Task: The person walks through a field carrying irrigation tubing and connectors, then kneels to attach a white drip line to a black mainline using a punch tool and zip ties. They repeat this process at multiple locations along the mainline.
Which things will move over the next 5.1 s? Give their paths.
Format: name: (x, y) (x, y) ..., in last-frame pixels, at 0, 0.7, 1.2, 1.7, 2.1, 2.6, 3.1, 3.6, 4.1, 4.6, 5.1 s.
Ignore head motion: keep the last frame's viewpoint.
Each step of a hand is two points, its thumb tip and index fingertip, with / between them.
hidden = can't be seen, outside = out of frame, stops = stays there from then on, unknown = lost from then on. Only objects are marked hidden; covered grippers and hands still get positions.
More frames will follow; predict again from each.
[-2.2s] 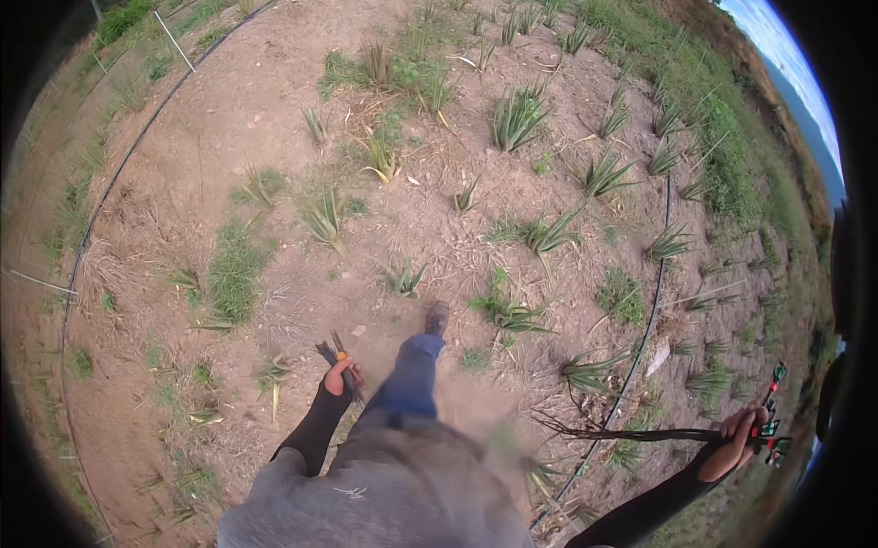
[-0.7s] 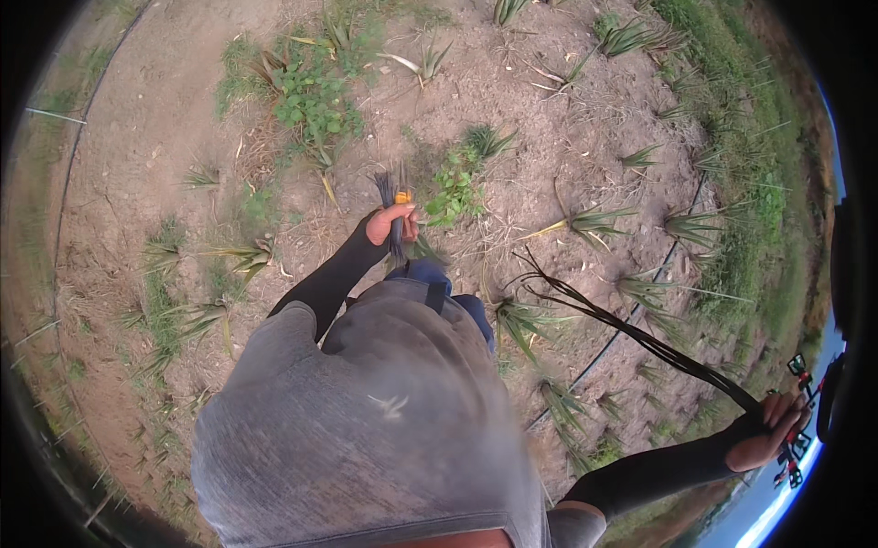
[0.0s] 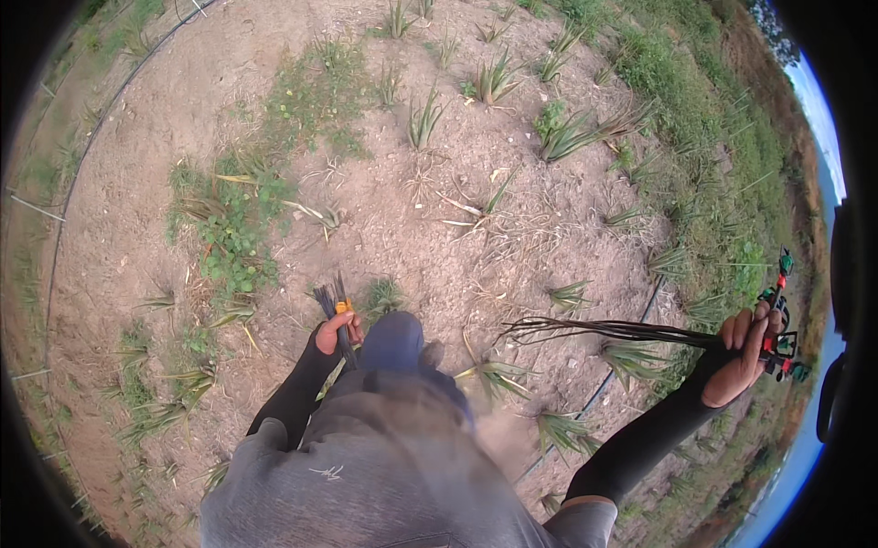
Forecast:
bunch of micro-sprinklers with black tubes: (724, 342) (699, 17) outside outside outside outside outside outside outside outside outside
bundle of black zip ties: (336, 322) (415, 86) (407, 28) outside outside outside outside outside outside outside outside
yellow-handled snips: (343, 307) (420, 78) (407, 24) outside outside outside outside outside outside outside outside
left hand: (347, 312)/(356, 323) (425, 80)/(431, 90) (412, 23)/(417, 28) outside outside outside outside outside outside outside outside
right hand: (763, 320)/(767, 307) outside outside outside outside outside outside outside outside outside outside

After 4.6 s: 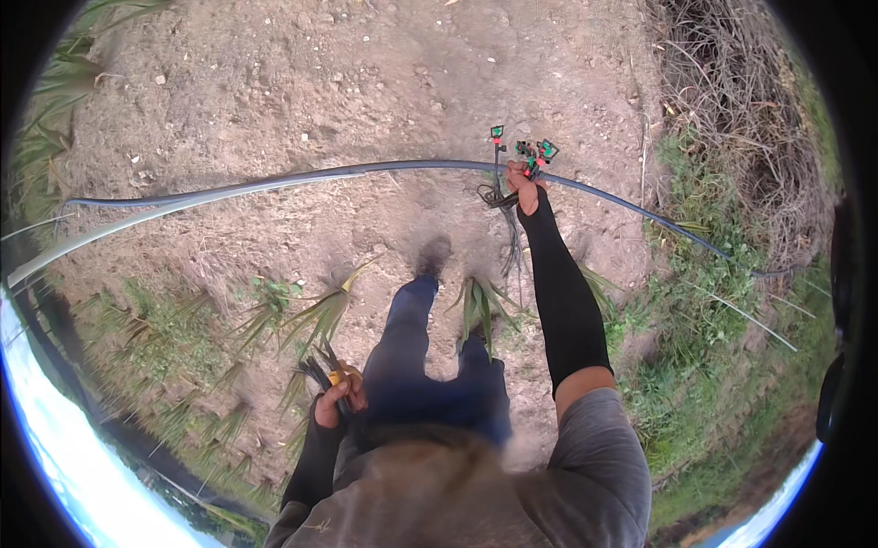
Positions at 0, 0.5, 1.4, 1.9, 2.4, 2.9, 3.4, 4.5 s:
bunch of micro-sprinklers with black tubes: (521, 175) (634, 256) (702, 539) (711, 519) (734, 479) (759, 400) (769, 329) (788, 432)
bundle of black zip ties: (327, 386) (351, 344) (641, 494) (684, 477) (729, 453) (701, 409) (692, 443) (741, 410)
yellow-handled snips: (336, 375) (369, 337) (650, 487) (692, 473) (732, 453) (708, 399) (697, 432) (743, 405)
single micro-sprinkler with black tube: (497, 171) (488, 193) stops
left hand: (343, 383)/(349, 380) (373, 351)/(376, 354) (638, 498)/(635, 494) (684, 480)/(681, 478) (727, 461)/(724, 458) (705, 405)/(701, 406) (698, 434)/(693, 432) (741, 410)/(738, 409)
right hand: (512, 172)/(516, 167) (634, 240)/(631, 231) (707, 537)/(706, 525) (724, 518)/(720, 512) (737, 475)/(736, 473) (762, 395)/(763, 392) (772, 327)/(769, 323) (798, 435)/(802, 423)

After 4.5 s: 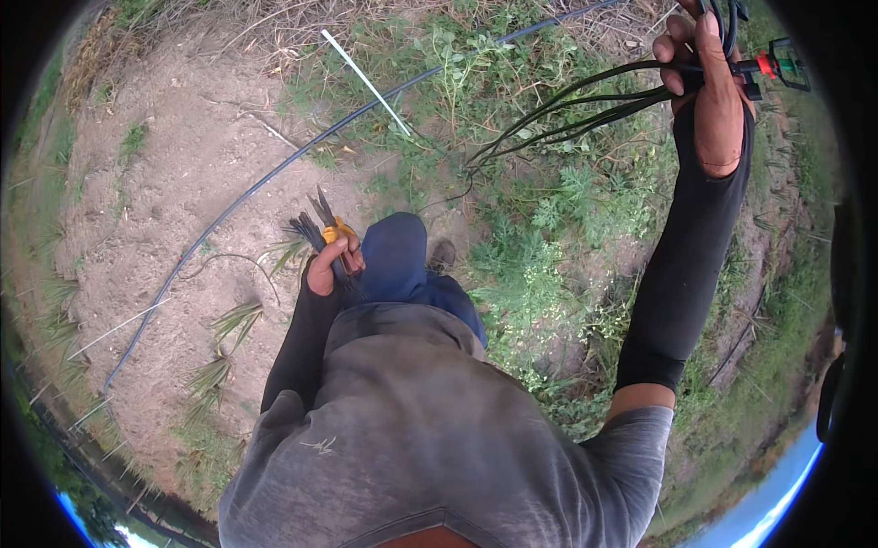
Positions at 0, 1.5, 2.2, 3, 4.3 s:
bundle of black zip ties: (321, 247) outside outside hidden outside
yellow-handled snips: (333, 232) outside outside hidden outside
left hand: (341, 241)/(346, 243) outside outside/(696, 1) unknown

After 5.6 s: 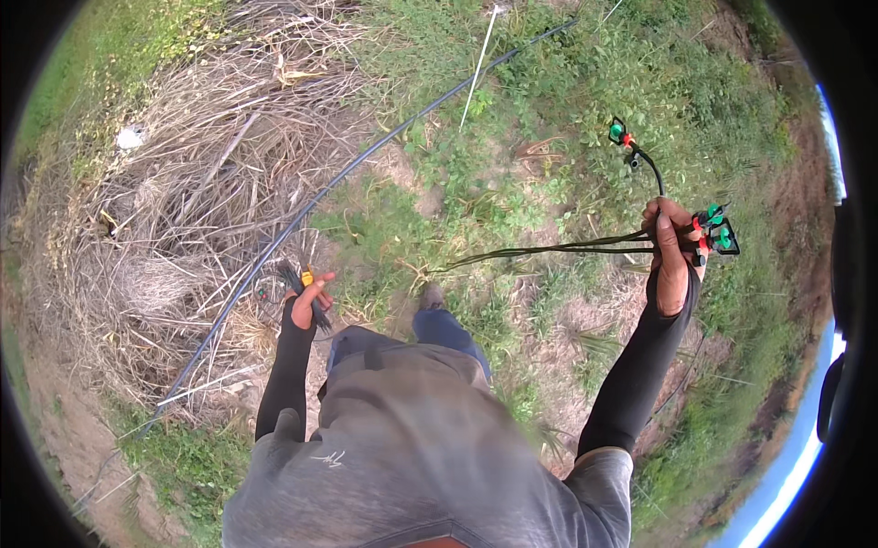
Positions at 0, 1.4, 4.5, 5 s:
bunch of micro-sprinklers with black tubes: (656, 238) (535, 35) hidden outside
bundle of black zip ties: (302, 292) (410, 61) outside outside
yellow-handled snips: (307, 278) (411, 55) outside outside
single micro-sprinkler with black tube: (656, 178) (511, 26) hidden hidden
left hand: (315, 283)/(326, 279) (420, 55)/(424, 63) outside outside
right hand: (659, 224)/(657, 210) (531, 36)/(528, 32) unknown

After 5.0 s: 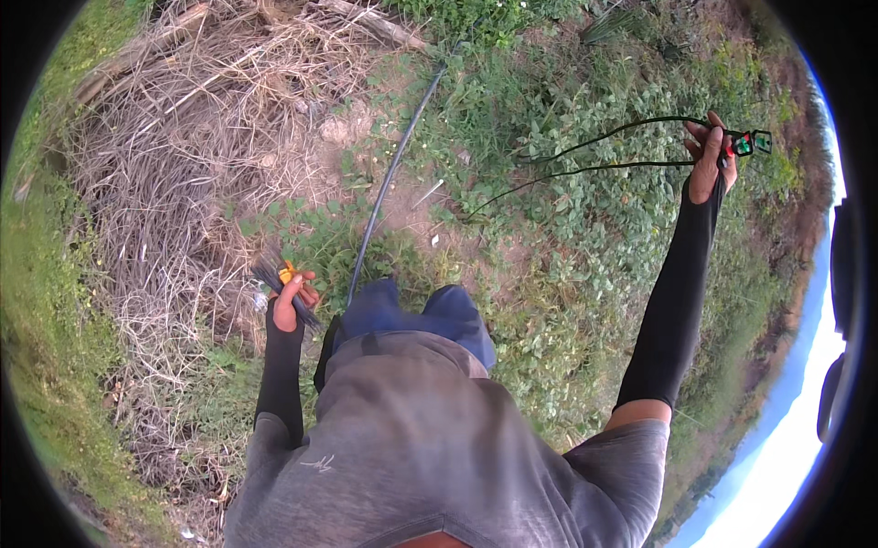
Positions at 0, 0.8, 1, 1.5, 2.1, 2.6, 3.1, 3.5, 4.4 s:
bunch of micro-sprinklers with black tubes: (689, 142) (476, 111) (458, 128) (615, 78) (704, 47) (700, 19) (745, 18) (730, 12) (713, 24)
bundle of black zip ties: (284, 290) (335, 259) (381, 256) (511, 125) (562, 5) outside outside outside outside
yellow-handled snips: (288, 274) (332, 244) (372, 241) (501, 109) (562, 1) outside outside outside outside
left hand: (296, 278)/(310, 277) (342, 242)/(352, 240) (381, 240)/(390, 238) (506, 107)/(504, 115) (568, 4)/(564, 13) outside outside outside outside/(673, 4)
right hand: (715, 130)/(708, 117) (475, 110)/(478, 110) (458, 129)/(458, 127) (610, 69)/(597, 80) (699, 42)/(698, 42) (708, 24)/(709, 25) (756, 24)/(759, 24) (739, 17)/(739, 17) (719, 25)/(717, 25)

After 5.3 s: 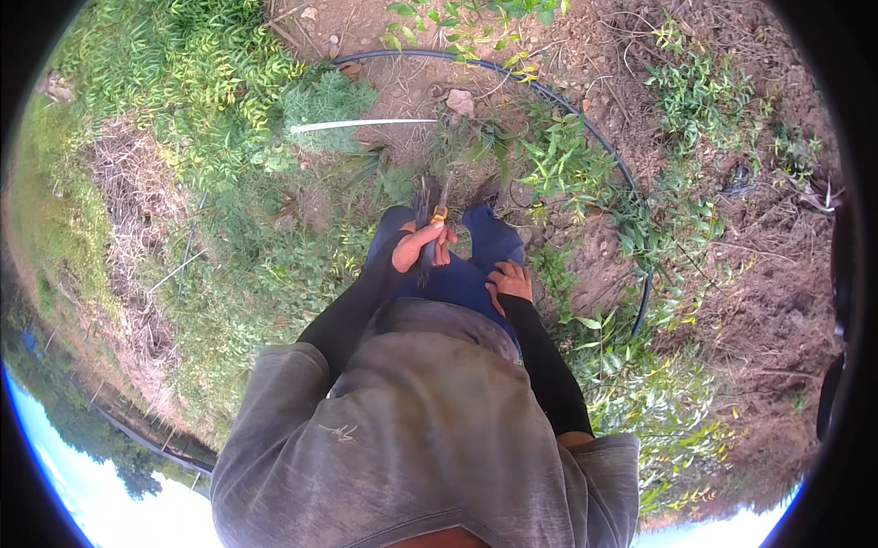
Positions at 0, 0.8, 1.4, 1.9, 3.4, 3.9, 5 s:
bundle of black zip ties: (425, 233) (412, 222) (394, 161) (411, 101) (393, 123) stops
yellow-handled snips: (439, 219) (440, 228) (440, 153) (439, 166) hidden hidden hidden
red-handled punch tool: (443, 212) (449, 221) (452, 167) (445, 170) (554, 93) (576, 106) (539, 116)
black mainline hose: (535, 85) (535, 85) (535, 85) (535, 85) (457, 39) (498, 53) (482, 88)
left hand: (436, 222)/(439, 241) (431, 224)/(439, 242) (394, 160)/(407, 167) (407, 110)/(401, 111) (441, 118)/(447, 125) (454, 116)/(457, 116) (446, 99)/(459, 95)
right hand: (491, 286)/(493, 272) (453, 222)/(435, 219) (446, 162)/(441, 158) (440, 181)/(438, 169) (564, 98)/(564, 92) (569, 118)/(575, 108) (538, 128)/(541, 103)

